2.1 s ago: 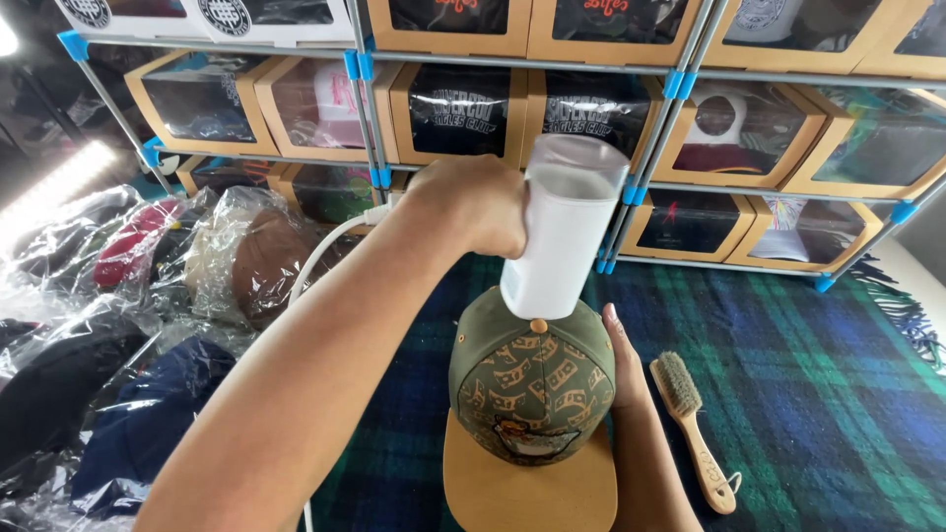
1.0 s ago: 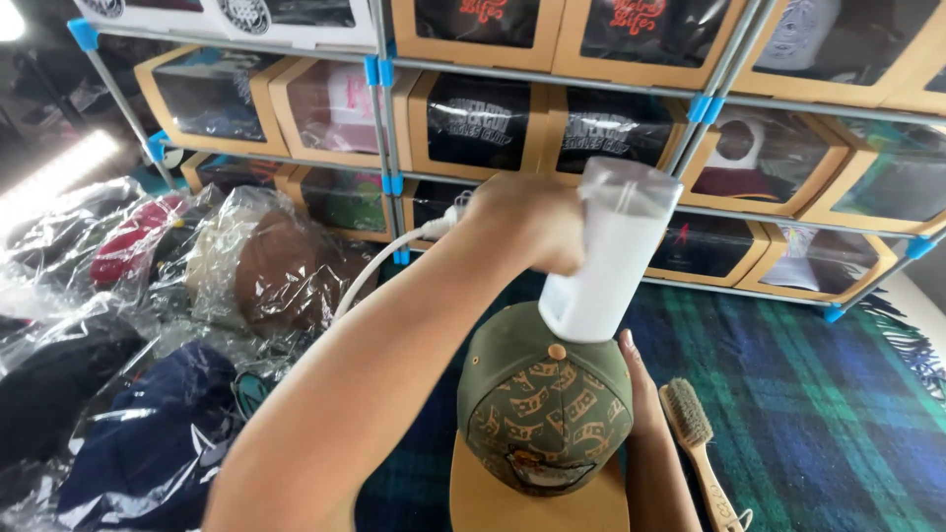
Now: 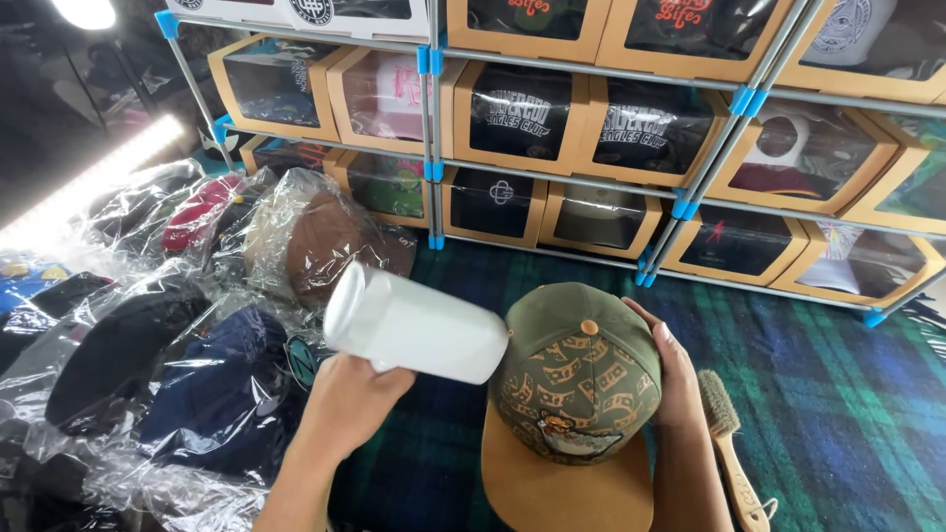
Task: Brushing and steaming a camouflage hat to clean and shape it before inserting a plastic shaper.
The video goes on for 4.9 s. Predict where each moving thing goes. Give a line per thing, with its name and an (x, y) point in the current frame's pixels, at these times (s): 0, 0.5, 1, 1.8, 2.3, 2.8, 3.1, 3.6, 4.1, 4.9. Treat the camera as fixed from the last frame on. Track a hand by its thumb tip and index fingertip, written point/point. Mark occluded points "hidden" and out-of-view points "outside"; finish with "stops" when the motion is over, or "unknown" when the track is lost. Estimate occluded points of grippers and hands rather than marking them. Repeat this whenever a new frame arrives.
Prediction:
white handheld steamer: (414, 327) (544, 244) (580, 233) (430, 334) (445, 291) (436, 309) (430, 340) (498, 250) (620, 232) (518, 231)
left hand: (401, 371)/(400, 363) (507, 262)/(482, 268) (548, 239)/(513, 242) (431, 372)/(427, 386) (443, 328)/(437, 335) (440, 345)/(430, 349) (426, 375)/(425, 378) (484, 288)/(457, 278) (574, 248)/(561, 236) (486, 251)/(475, 248)

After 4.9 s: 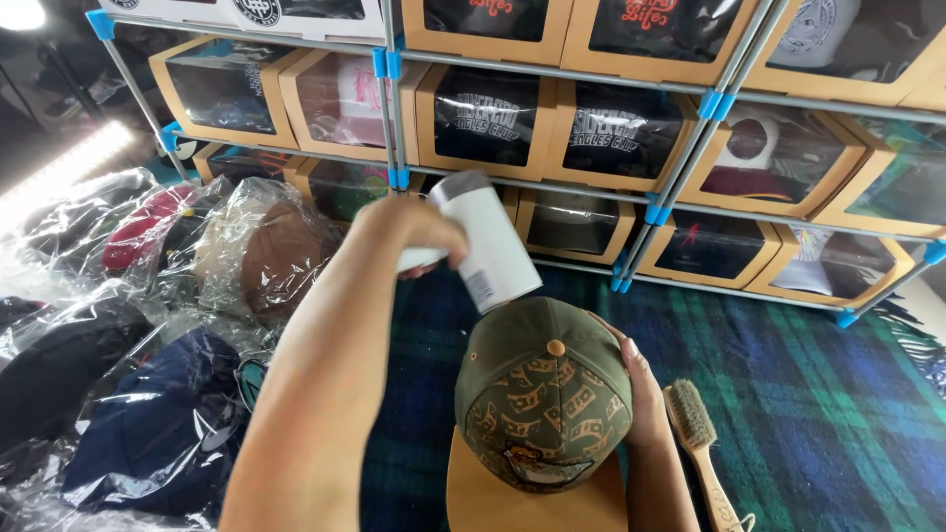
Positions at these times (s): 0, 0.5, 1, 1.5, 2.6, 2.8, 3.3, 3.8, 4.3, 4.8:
white handheld steamer: (485, 244) (368, 401) (589, 463) (768, 354) (656, 263) (628, 254) (732, 375) (727, 460) (705, 439) (644, 326)
left hand: (450, 266)/(440, 262) (364, 447)/(360, 441) outside/(584, 494) (497, 350)/(494, 316) (467, 332)/(501, 342) (458, 337)/(486, 347) (450, 335)/(474, 343) (462, 335)/(491, 351) (466, 333)/(501, 355) (469, 333)/(508, 336)
right hand: (626, 339)/(583, 315) (627, 341)/(579, 318) outside (798, 448)/(787, 375) (707, 299)/(700, 276) (679, 288)/(681, 256) (762, 427)/(737, 427) (734, 511)/outside (719, 483)/(698, 513) (674, 356)/(660, 383)

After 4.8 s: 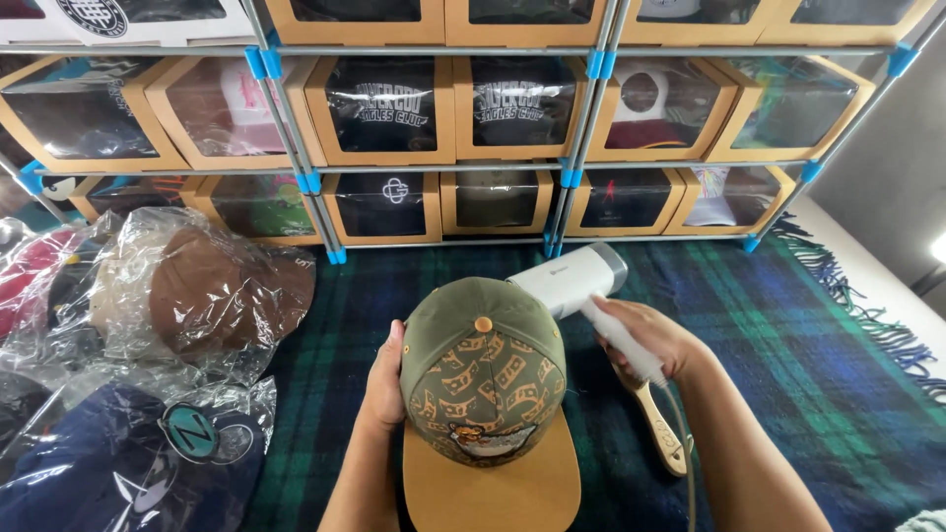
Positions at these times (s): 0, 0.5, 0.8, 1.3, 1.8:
white handheld steamer: (569, 282) (595, 253) (501, 224) (516, 216) (621, 318)
right hand: (600, 304)/(593, 332) (644, 288)/(616, 249) (547, 260)/(542, 233) (547, 212)/(568, 238) (657, 346)/(634, 344)

